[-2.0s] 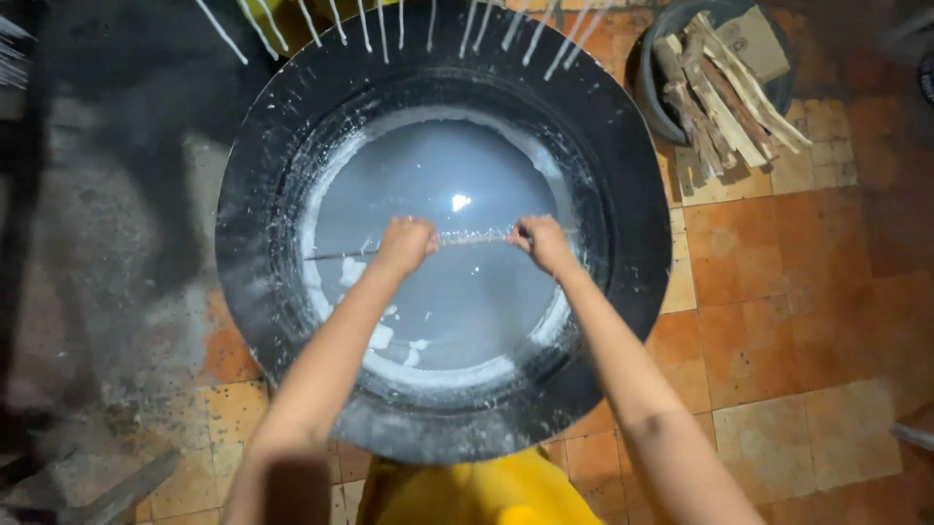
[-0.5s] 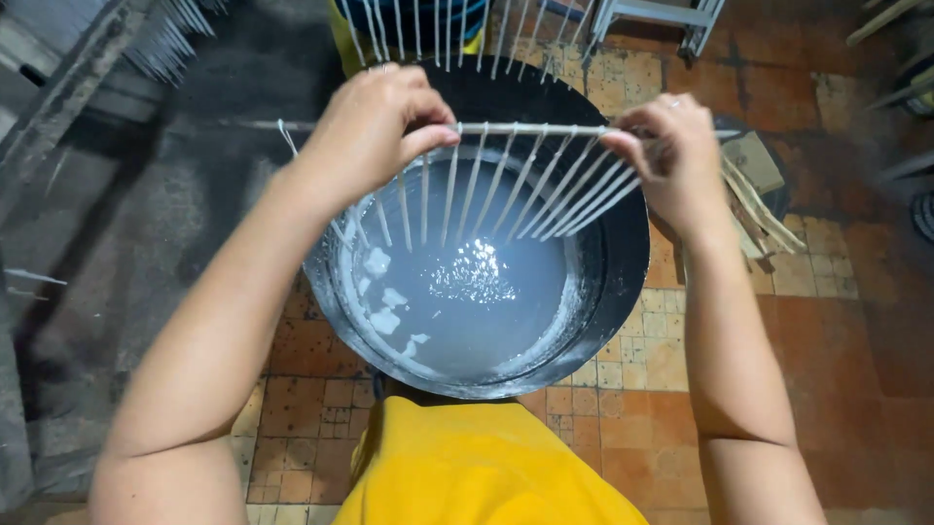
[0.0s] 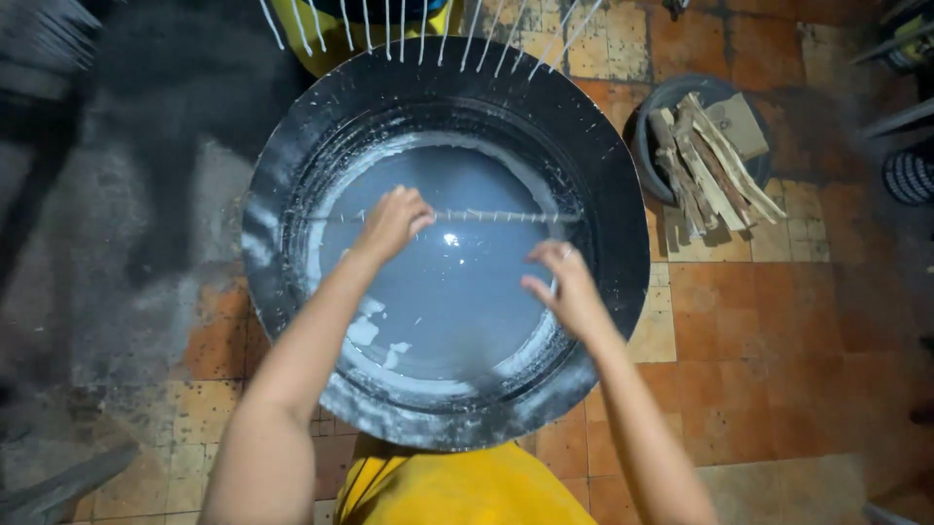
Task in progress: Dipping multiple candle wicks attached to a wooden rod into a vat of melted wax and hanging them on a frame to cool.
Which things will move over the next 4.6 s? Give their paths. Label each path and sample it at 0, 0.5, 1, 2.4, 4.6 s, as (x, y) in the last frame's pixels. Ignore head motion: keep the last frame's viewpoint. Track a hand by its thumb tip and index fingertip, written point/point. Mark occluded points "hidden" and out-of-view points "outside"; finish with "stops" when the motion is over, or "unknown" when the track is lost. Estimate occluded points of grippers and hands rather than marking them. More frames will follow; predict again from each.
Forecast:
thin dark rod with hanging wicks: (444, 216) (443, 268) (449, 236) hidden outside
left hand: (433, 222)/(427, 218) (435, 277)/(431, 277) (437, 243)/(431, 239) outside unknown
right hand: (522, 281)/(527, 262) (479, 321)/(480, 309) (492, 340)/(493, 326) (333, 482)/(325, 462) outside

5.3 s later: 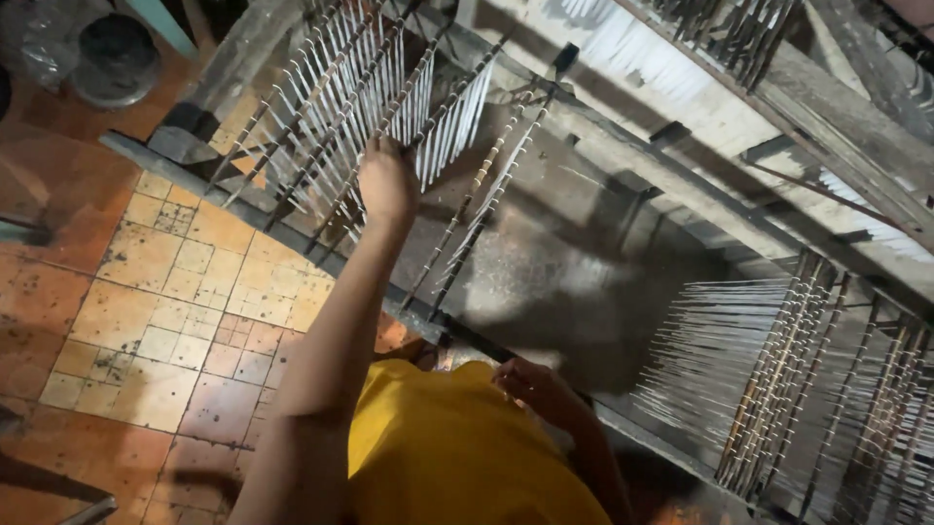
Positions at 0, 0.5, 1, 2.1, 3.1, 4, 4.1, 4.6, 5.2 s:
thin dark rod with hanging wicks: (387, 125) (376, 134) (383, 126) (384, 106) hidden hidden hidden hidden hidden
light wooden rod with hanging wicks: (474, 190) (474, 190) (474, 190) (495, 146) outside outside outside outside outside
left hand: (402, 153)/(397, 153) (401, 158)/(399, 161) (398, 166)/(395, 155) (467, 195)/(456, 190) outside outside outside unknown
right hand: (501, 382)/(498, 384) (500, 373)/(496, 378) (498, 364)/(495, 364) (471, 355)/(471, 347) outside outside outside outside outside

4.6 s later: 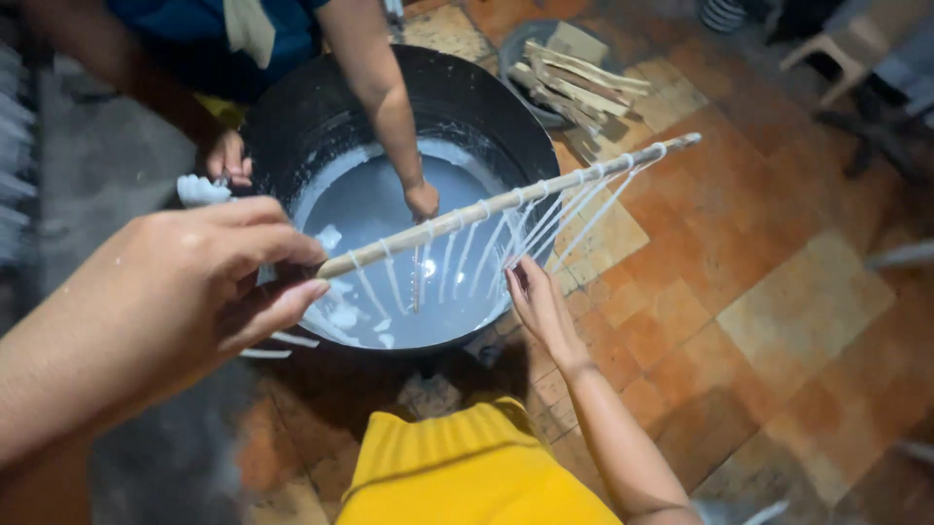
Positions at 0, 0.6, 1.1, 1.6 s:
light wooden rod with hanging wicks: (496, 204) (498, 147) (471, 141) (484, 119)
left hand: (318, 300)/(317, 275) (434, 218)/(422, 214) (411, 208)/(399, 196) (392, 210)/(381, 201)
right hand: (507, 270)/(508, 281) (515, 210)/(516, 211) (504, 214)/(507, 213) (518, 244)/(514, 241)

